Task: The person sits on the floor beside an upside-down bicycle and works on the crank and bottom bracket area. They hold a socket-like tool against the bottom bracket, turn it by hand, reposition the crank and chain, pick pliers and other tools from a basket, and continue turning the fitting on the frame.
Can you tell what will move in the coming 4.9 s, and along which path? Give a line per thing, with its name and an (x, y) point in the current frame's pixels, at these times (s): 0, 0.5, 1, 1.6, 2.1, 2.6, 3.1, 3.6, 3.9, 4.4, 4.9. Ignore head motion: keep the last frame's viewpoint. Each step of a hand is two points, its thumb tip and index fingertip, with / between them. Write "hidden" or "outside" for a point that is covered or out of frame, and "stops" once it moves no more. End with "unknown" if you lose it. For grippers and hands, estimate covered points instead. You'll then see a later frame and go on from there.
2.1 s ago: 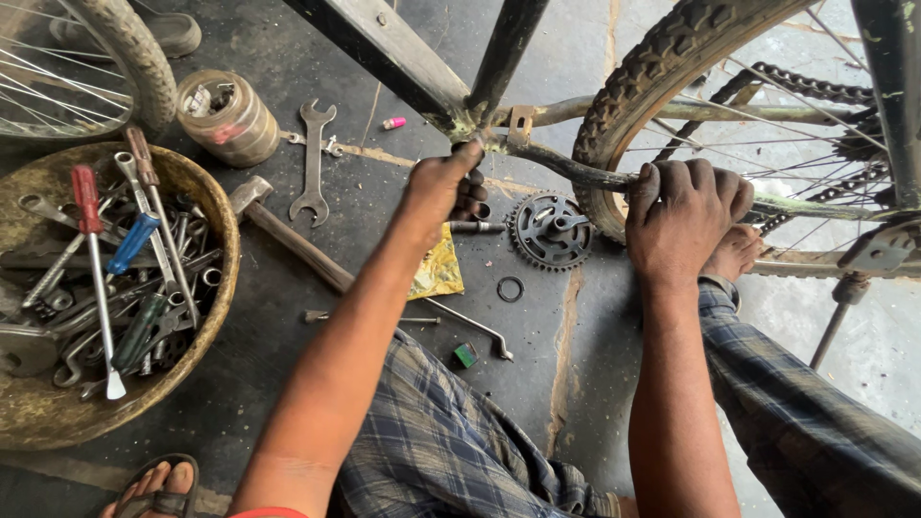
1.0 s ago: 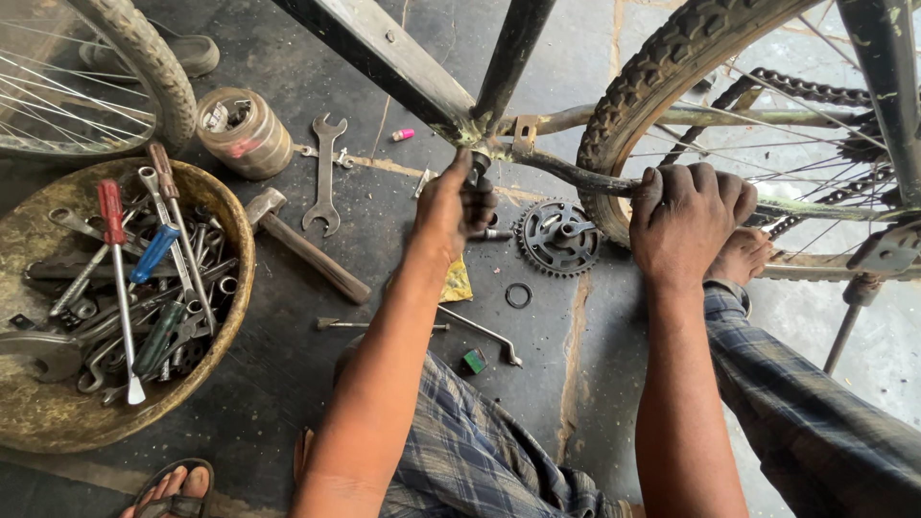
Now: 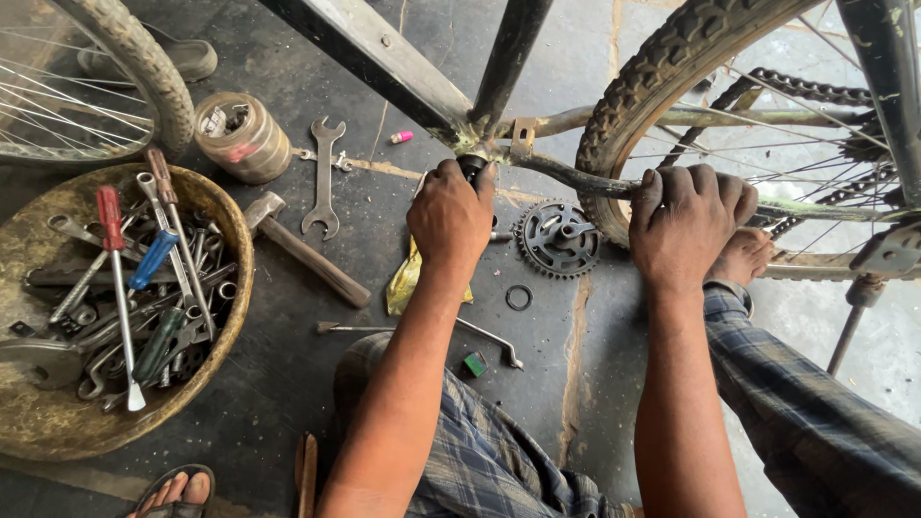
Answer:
left hand: (491, 168)/(457, 181) (450, 153)/(484, 184) (486, 168)/(462, 182) (468, 149)/(480, 188) (456, 153)/(485, 177) (491, 164)/(461, 180) (469, 157)/(484, 185) (455, 158)/(491, 176) (475, 154)/(489, 187) (453, 159)/(486, 184) (486, 162)/(496, 193)
right hand: (654, 180)/(661, 190) (651, 176)/(659, 187) (651, 178)/(659, 189) (653, 178)/(662, 189) (652, 179)/(661, 189) (652, 180)/(660, 189) (658, 181)/(665, 190) (664, 187)/(670, 192) (663, 185)/(668, 192) (660, 183)/(667, 192) (677, 187)/(682, 187)

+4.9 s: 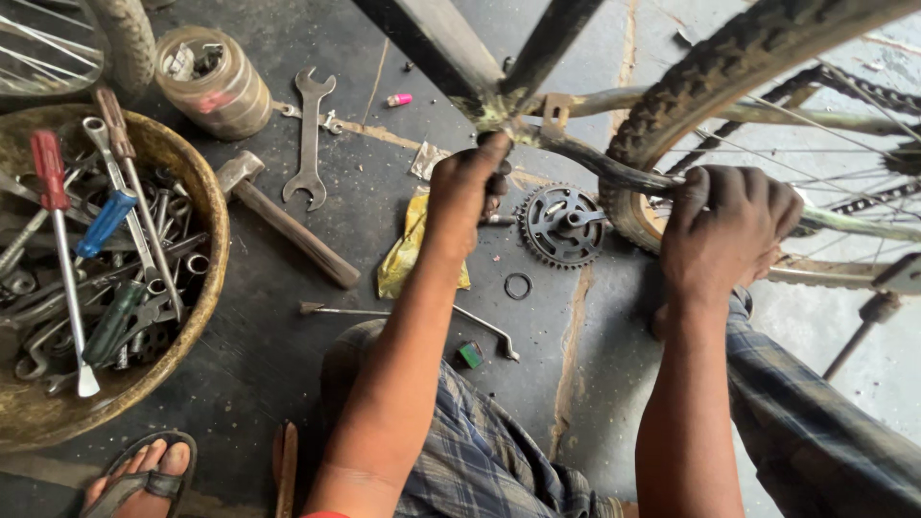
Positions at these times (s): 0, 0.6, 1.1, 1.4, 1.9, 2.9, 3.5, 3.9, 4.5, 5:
black bottom bracket cup: (491, 142) (514, 157) stops
black bicycle: (612, 118) (623, 128) (628, 125) stops
left hand: (498, 136)/(504, 171) (494, 165)/(498, 176) (500, 164)/(492, 166) (500, 161)/(494, 157) (497, 167)/(492, 149) (499, 158)/(490, 144) (497, 155)/(488, 142) (498, 158)/(488, 149) stops
right hand: (700, 182)/(703, 182) (519, 164)/(516, 178) (549, 163)/(517, 169) (548, 168)/(519, 168) (546, 169)/(514, 164) (539, 156)/(508, 174) (542, 165)/(508, 163) (540, 162)/(509, 163) (539, 158)/(513, 167) (517, 177)/(499, 172)

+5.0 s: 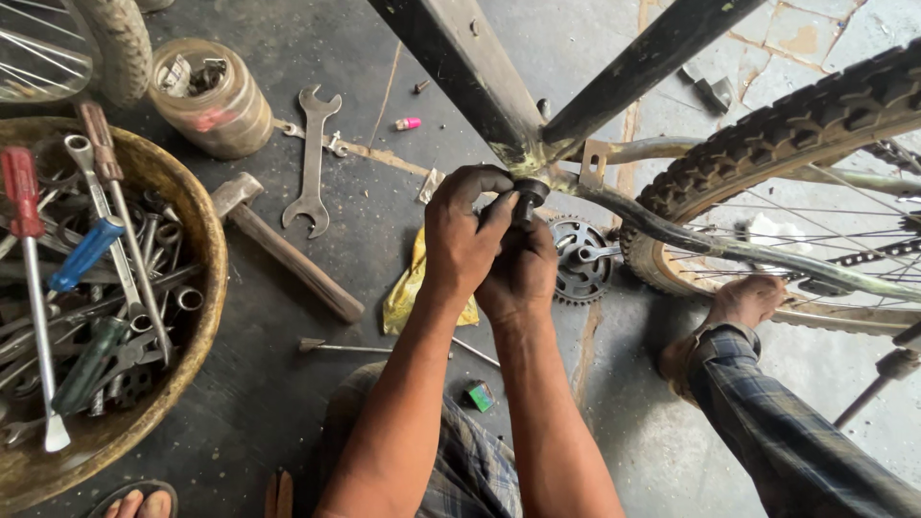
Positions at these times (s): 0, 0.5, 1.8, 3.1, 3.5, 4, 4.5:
black bottom bracket cup: (530, 190) (529, 190) (530, 185) (526, 189) (528, 188) (526, 186) (500, 188)
left hand: (510, 194)/(502, 185) (512, 197)/(503, 186) (515, 193)/(507, 183) (512, 194)/(503, 186) (518, 196)/(508, 184) (511, 180)/(511, 199) (495, 148)/(520, 188)
right hand: (527, 209)/(509, 204) (549, 194)/(527, 201) (553, 188)/(524, 184) (552, 191)/(526, 189) (552, 185)/(523, 181) (580, 198)/(533, 218) (619, 225)/(650, 194)

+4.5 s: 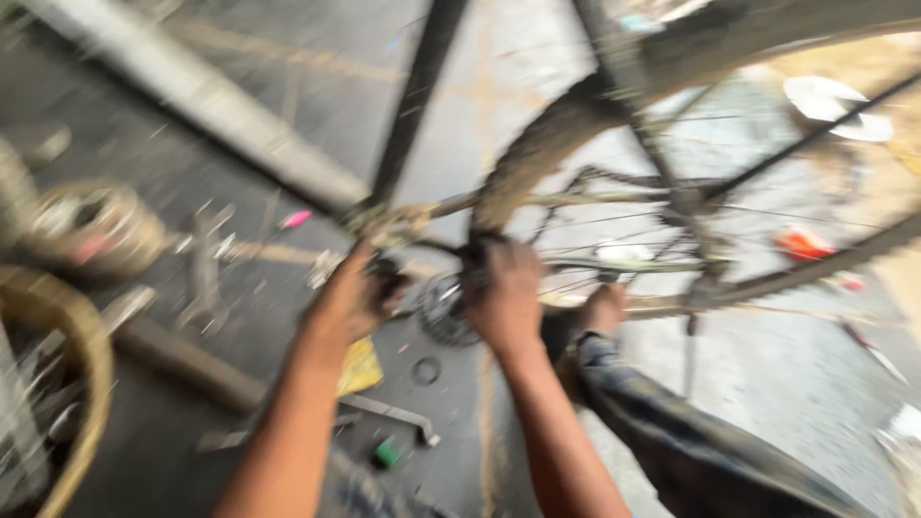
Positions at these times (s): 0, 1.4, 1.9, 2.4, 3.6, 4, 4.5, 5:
black bottom bracket cup: (377, 262) (375, 264) (375, 262) (377, 261) (378, 253) (380, 253) (352, 273) (343, 260)
left hand: (364, 230)/(396, 259) (340, 243)/(381, 281) (359, 250)/(383, 266) (364, 250)/(386, 262) (357, 251)/(400, 269) (360, 247)/(393, 266) (338, 274)/(349, 283) (325, 252)/(358, 275)
right hand: (471, 271)/(486, 241) (461, 274)/(484, 249) (461, 274)/(482, 250) (478, 280)/(497, 259) (463, 267)/(488, 249) (463, 268)/(486, 246) (463, 294)/(472, 267) (445, 274)/(468, 262)

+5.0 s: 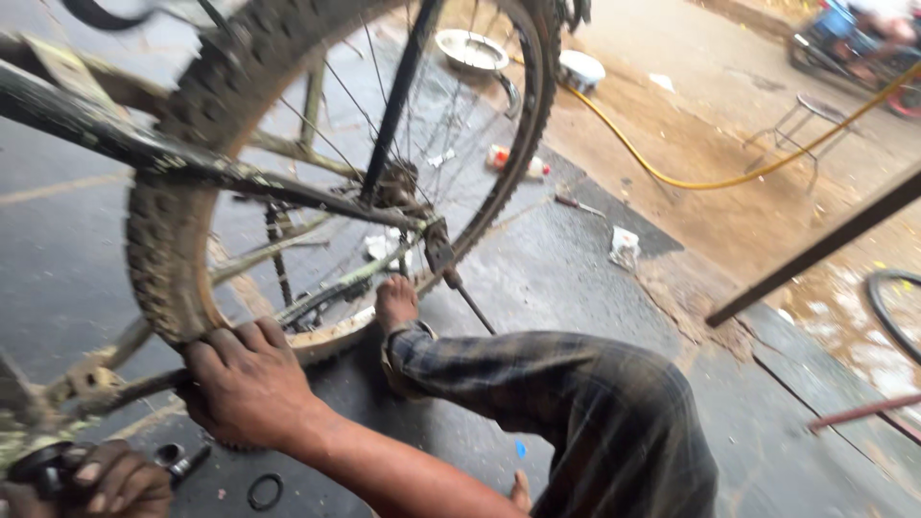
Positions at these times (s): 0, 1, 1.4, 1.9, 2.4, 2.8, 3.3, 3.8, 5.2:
black bottom bracket cup: (43, 466) (48, 454) (42, 449) (67, 450) (86, 418) (92, 416) (95, 410) (99, 411) (76, 418)
black bicycle: (158, 302) (166, 299) (162, 294) (184, 301) (173, 320) (176, 317) (177, 313) (179, 310) (157, 317)
left hand: (5, 477)/(80, 468) (80, 437)/(45, 495) (6, 449)/(59, 445) (61, 427)/(89, 450) (28, 452)/(96, 424) (43, 442)/(98, 421) (91, 410)/(136, 427) (22, 457)/(114, 413) (26, 440)/(90, 430)
right hand: (185, 394)/(204, 365) (186, 389)/(192, 350) (179, 390)/(188, 352) (241, 362)/(222, 325) (205, 367)/(223, 333) (211, 366)/(229, 333) (215, 361)/(231, 329) (215, 359)/(232, 329) (198, 370)/(206, 334)

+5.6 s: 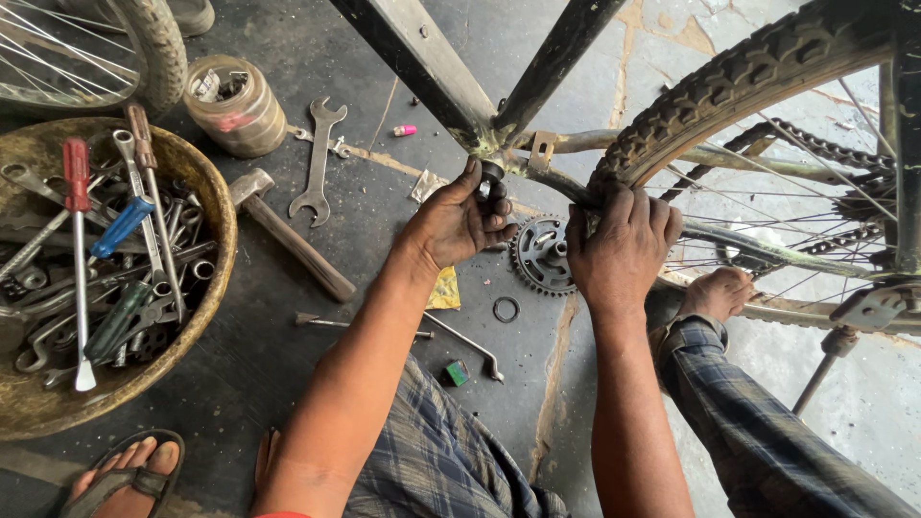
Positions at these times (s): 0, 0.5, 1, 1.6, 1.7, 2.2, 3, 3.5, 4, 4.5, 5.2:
black bicycle: (596, 151) (596, 150) (596, 150) (596, 149) (597, 149) (597, 149) (593, 154) (593, 148) (566, 127) (548, 119) (591, 137)
yellow plastic packet: (440, 286) (440, 286) (440, 286) (440, 286) (440, 286) (440, 286) (440, 286) (440, 286) (394, 267) (398, 263) (411, 270)
left hand: (470, 160)/(493, 188) (493, 162)/(494, 188) (459, 162)/(506, 192) (477, 166)/(495, 188) (479, 164)/(497, 188) (491, 158)/(535, 202) (500, 162)/(498, 197) (458, 189)/(462, 190) (486, 243)/(464, 247) (477, 232)/(453, 237) (55, 204)/(50, 207)
right hand: (576, 212)/(607, 191) (575, 209)/(609, 192) (577, 208)/(609, 193) (576, 211)/(609, 191) (576, 212)/(608, 191) (577, 210)/(607, 191) (571, 207)/(605, 191) (593, 212)/(610, 186) (603, 222)/(625, 199) (608, 229)/(626, 216) (584, 229)/(623, 184)

